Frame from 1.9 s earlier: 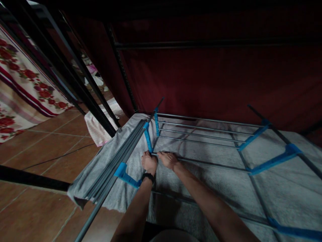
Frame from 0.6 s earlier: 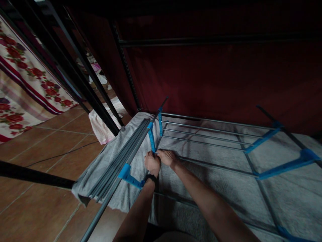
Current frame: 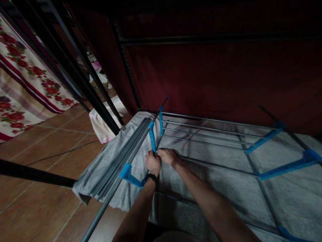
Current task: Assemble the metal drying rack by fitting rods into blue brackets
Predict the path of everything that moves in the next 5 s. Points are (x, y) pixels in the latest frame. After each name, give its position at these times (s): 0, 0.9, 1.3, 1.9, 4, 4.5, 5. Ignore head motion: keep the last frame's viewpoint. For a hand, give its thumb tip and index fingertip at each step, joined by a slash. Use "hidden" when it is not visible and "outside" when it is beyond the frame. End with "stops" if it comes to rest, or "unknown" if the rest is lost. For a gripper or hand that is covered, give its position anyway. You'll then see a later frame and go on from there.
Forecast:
metal drying rack with blue brackets: (206, 170) (199, 168) (197, 168) (198, 166) (200, 167) (202, 167) (200, 161)
left hand: (155, 155)/(154, 153) (157, 153)/(154, 152) (158, 152)/(154, 151) (157, 149)/(154, 151) (156, 154)/(152, 151) (167, 143)/(164, 136) (163, 138)/(161, 136)
right hand: (159, 154)/(156, 154) (174, 157)/(172, 153) (219, 167)/(217, 164) (225, 168)/(224, 166) unknown

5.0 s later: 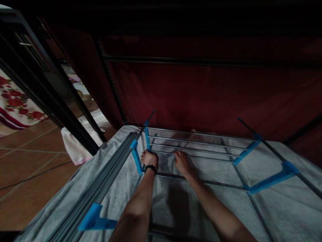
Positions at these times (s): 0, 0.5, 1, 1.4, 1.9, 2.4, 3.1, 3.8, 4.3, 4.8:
right hand: (177, 160)/(172, 155) (171, 156)/(169, 155) (171, 156)/(169, 154) (171, 156)/(169, 154) (171, 155)/(168, 154) (171, 155)/(169, 155) (170, 155)/(169, 155) (179, 157)/(178, 157) (180, 156)/(178, 156) (193, 159)/(191, 157)

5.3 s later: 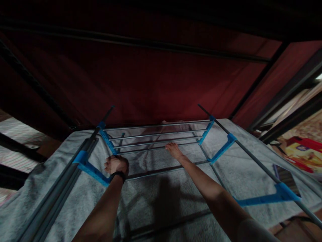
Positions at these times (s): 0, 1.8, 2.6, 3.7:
metal drying rack with blue brackets: (165, 174) (167, 176) (171, 179) (171, 179)
left hand: (119, 157)/(117, 159) (130, 161)/(125, 159) (137, 176)/(138, 173) (127, 195)/(124, 181)
right hand: (166, 149)/(165, 150) (168, 185)/(167, 187) (170, 186)/(169, 190) (170, 186)/(170, 189)

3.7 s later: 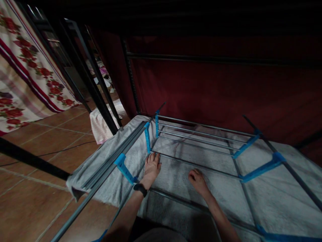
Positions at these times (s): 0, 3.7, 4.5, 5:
gray metal rod: hidden (145, 117) (194, 152) (189, 166)
left hand: (159, 164)/(158, 154) (139, 119)/(136, 120) (191, 152)/(192, 154) (183, 167)/(185, 166)

